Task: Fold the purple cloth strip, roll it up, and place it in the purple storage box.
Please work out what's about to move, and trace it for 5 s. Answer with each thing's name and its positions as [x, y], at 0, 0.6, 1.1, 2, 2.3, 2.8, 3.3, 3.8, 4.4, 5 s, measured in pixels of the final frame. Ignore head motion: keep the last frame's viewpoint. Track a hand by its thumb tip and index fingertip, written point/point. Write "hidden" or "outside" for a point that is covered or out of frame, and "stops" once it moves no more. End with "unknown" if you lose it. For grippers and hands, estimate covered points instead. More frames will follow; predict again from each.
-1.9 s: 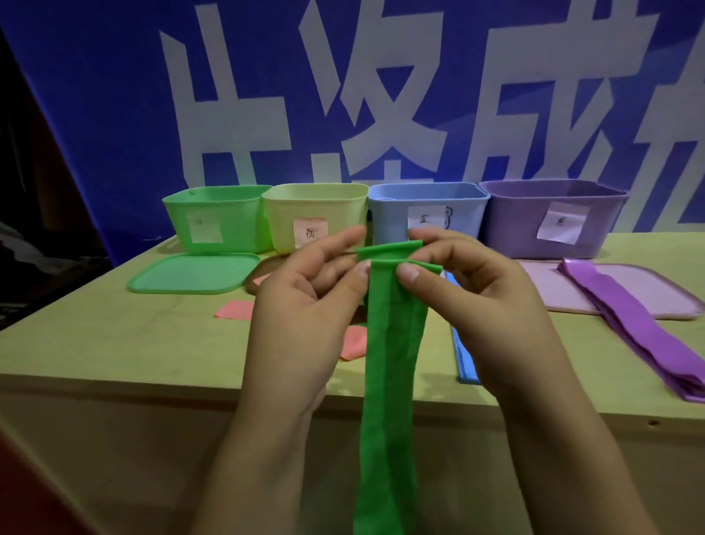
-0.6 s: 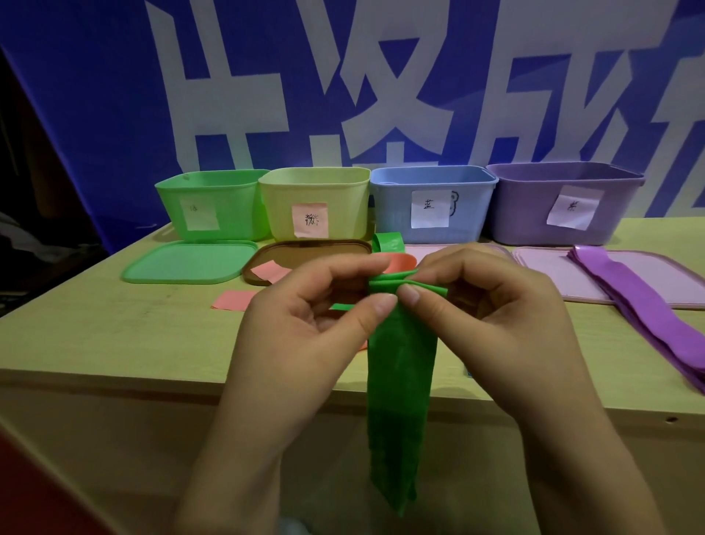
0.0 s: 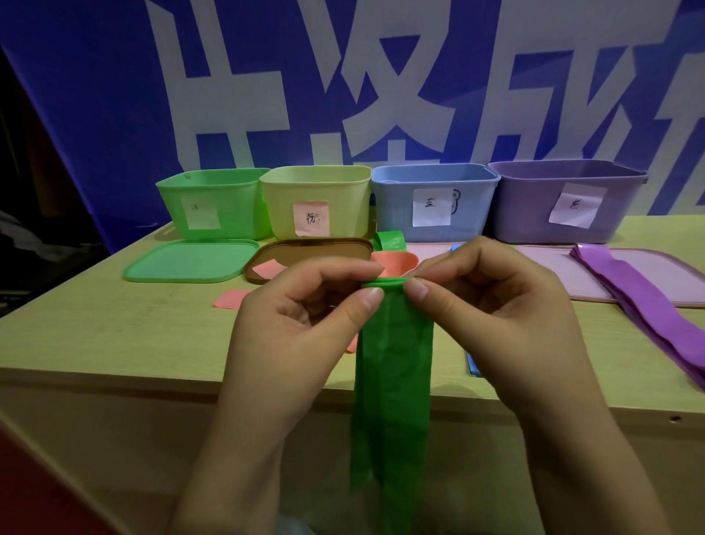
bunch of green cloth strips: [394, 397] [407, 396] [406, 393] [379, 327] [322, 315] [301, 316] [266, 335] [261, 327] [246, 354] [247, 367]
green cloth strip: [363, 309] [363, 309] [363, 309] [363, 309] [363, 309] [363, 309] [363, 309] [363, 309] [323, 298] [332, 206]
left hand: [378, 297]/[390, 266] [383, 292]/[384, 231] [402, 304]/[399, 276] [359, 201]/[363, 182] [277, 171]/[282, 159] [275, 164]/[276, 150] [216, 188]/[190, 151] [213, 239]/[216, 208] [214, 251]/[222, 226] [214, 264]/[232, 237]
right hand: [408, 291]/[416, 286] [415, 293]/[437, 279] [423, 291]/[424, 280] [369, 367]/[350, 356] [322, 431]/[303, 421] [302, 446]/[274, 438] [291, 484]/[276, 481] [293, 467]/[273, 457] [358, 304]/[355, 296] [335, 151]/[328, 131]

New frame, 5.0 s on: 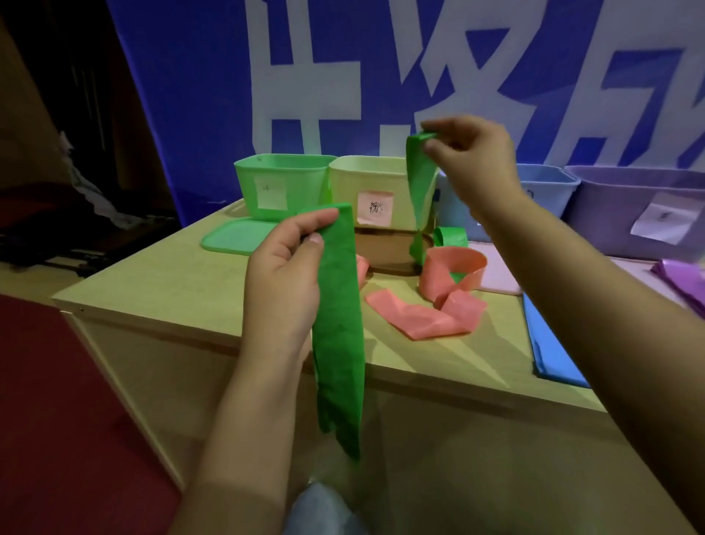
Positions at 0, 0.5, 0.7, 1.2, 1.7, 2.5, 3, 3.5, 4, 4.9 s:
bunch of green cloth strips: [339, 331] [354, 315] [372, 312] [410, 384] [468, 370] [484, 380] [477, 375] [480, 365] [494, 374] [491, 383]
green cloth strip: [420, 193] [468, 168] [521, 214] [512, 363] [525, 355] [533, 360] hidden hidden hidden hidden
left hand: [318, 235]/[340, 211] [340, 217]/[363, 183] [357, 221]/[360, 157] [446, 264]/[464, 247] [474, 265]/[502, 252] [463, 287]/[502, 276] [472, 286]/[488, 262] [457, 280]/[486, 259] [473, 288]/[492, 253] [480, 300]/[486, 245]
right hand: [428, 140]/[423, 120] outside [519, 2]/outside [460, 276]/[467, 254] [474, 292]/[485, 268] [466, 303]/[482, 281] [504, 291]/[513, 284] [503, 287]/[501, 272] [515, 289]/[510, 291] [511, 296]/[548, 269]

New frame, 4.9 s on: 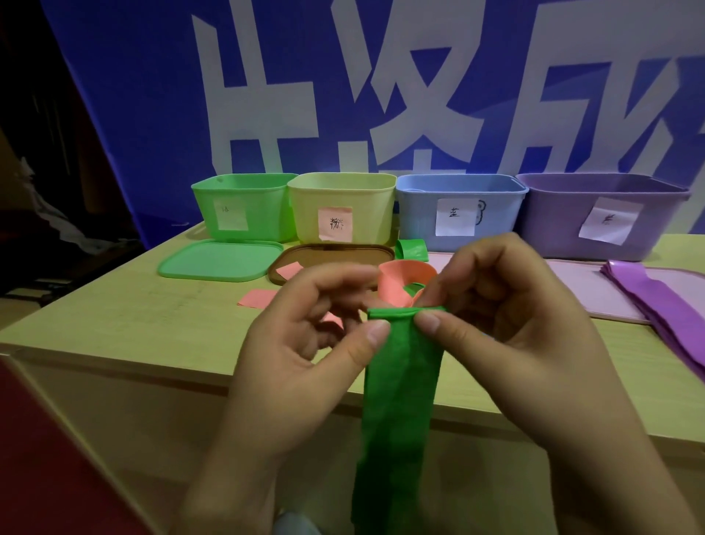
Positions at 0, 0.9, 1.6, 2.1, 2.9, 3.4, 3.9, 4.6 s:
bunch of green cloth strips: [397, 419] [371, 356] [309, 317] [308, 323] [305, 343] [306, 342] [314, 341] [339, 376]
green cloth strip: [412, 249] [412, 249] [412, 249] [412, 249] [402, 253] [403, 230] [431, 142] [387, 368]
left hand: [389, 330]/[390, 274] [354, 233]/[364, 213] [269, 182]/[273, 165] [296, 221]/[269, 173] [297, 255]/[299, 234] [288, 259]/[299, 236] [291, 244]/[305, 218] [328, 236]/[349, 193]
right hand: [420, 323]/[447, 297] [359, 400]/[336, 401] [331, 461]/[316, 465] [319, 466]/[295, 458] [405, 252]/[409, 248] [417, 193]/[404, 188] [442, 48]/[439, 32] [404, 222]/[403, 213]

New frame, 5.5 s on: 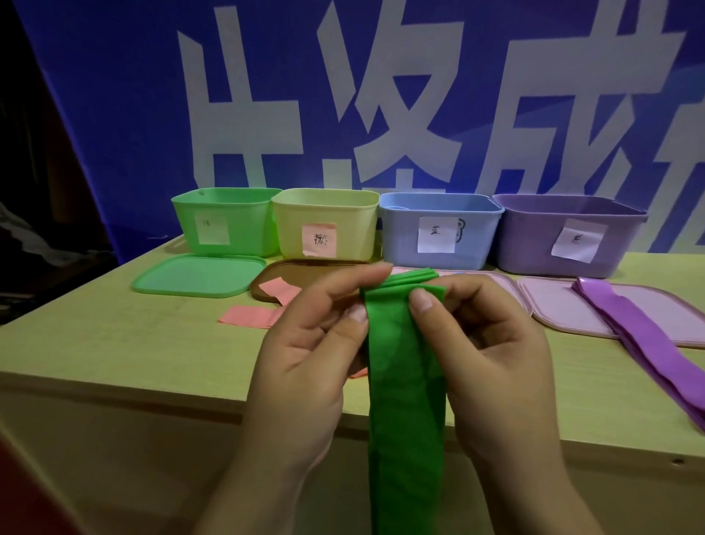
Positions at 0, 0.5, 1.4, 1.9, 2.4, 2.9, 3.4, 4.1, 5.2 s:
bunch of green cloth strips: [403, 408] [404, 395] [373, 408] [368, 353] [312, 251] [287, 224] [198, 269] [176, 319] [160, 323]
pink cloth strip: [262, 315] [262, 315] [262, 315] [262, 315] [262, 315] [262, 315] [262, 315] [262, 315] [238, 278]
left hand: [365, 310]/[398, 270] [399, 310]/[407, 275] [362, 308]/[347, 258] [360, 309]/[368, 272] [307, 325]/[312, 290] [285, 311]/[290, 293] [156, 348]/[150, 322] [127, 333]/[127, 316] [230, 299]/[227, 290]
right hand: [414, 303]/[408, 301] [407, 305]/[406, 304] [362, 291]/[354, 279] [340, 197]/[337, 194] [327, 61]/[326, 56] [276, 36]/[270, 31] [241, 157]/[242, 159] [210, 261]/[220, 260] [274, 255]/[279, 255]

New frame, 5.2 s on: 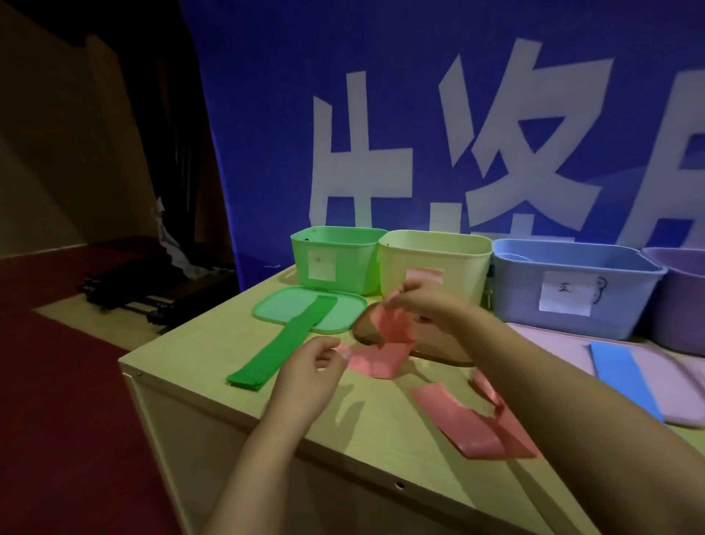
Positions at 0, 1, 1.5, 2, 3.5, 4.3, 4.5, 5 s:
pink cloth strip: [383, 351] [489, 437] [442, 426] [451, 434] [462, 459] [494, 514] [514, 496] outside
pink cloth strip: [474, 430] [474, 430] [474, 430] [474, 430] [514, 414] [510, 473] [547, 485] [524, 503]
left hand: [345, 346]/[341, 336] [521, 321]/[548, 308] [464, 292]/[443, 256] [434, 306]/[419, 297] [440, 299]/[466, 325] [547, 396]/[545, 400] [504, 373]/[493, 306] [538, 394]/[569, 388]
right hand: [384, 303]/[389, 303] [460, 474]/[460, 457] outside outside [542, 345]/[536, 266] [601, 362]/[607, 342] [626, 392]/[619, 334] [598, 412]/[601, 407]

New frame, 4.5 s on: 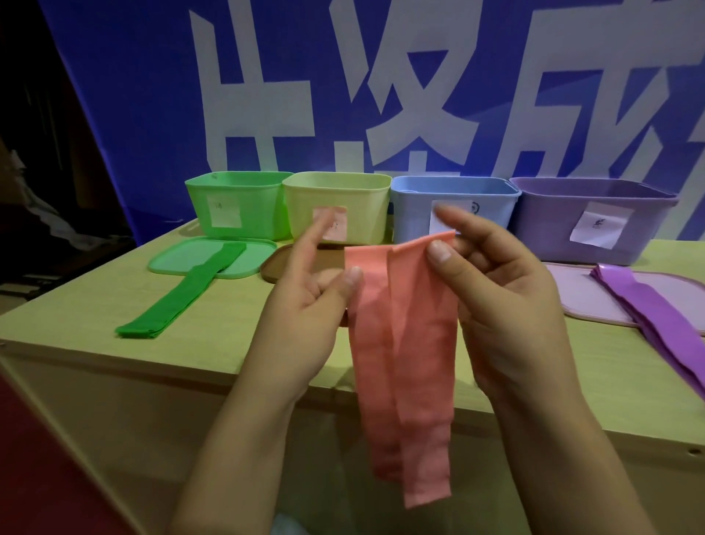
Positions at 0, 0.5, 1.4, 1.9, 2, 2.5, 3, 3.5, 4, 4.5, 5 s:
pink cloth strip: [372, 364] [384, 391] [398, 382] [399, 387] [396, 395] [385, 369] [370, 316] [365, 282] [338, 295] [323, 306] [297, 337]
pink cloth strip: [424, 370] [403, 382] [400, 378] hidden hidden hidden hidden hidden hidden hidden hidden
left hand: [361, 266]/[350, 207] [383, 275]/[403, 265] [399, 287]/[406, 265] [394, 294]/[404, 281] [404, 299]/[404, 284] [399, 231]/[404, 231] [376, 194]/[379, 182] [358, 135]/[357, 124] [313, 134]/[320, 125] [297, 156]/[301, 148] [274, 199]/[239, 167]
right hand: [434, 254]/[433, 211] [417, 276]/[417, 270] [408, 278]/[414, 272] [420, 297]/[441, 285] [419, 286]/[460, 263] [375, 332]/[355, 326] [350, 381]/[334, 375] [341, 403]/[311, 385] [324, 461]/[313, 445] [333, 458]/[324, 459] [415, 390]/[372, 381]

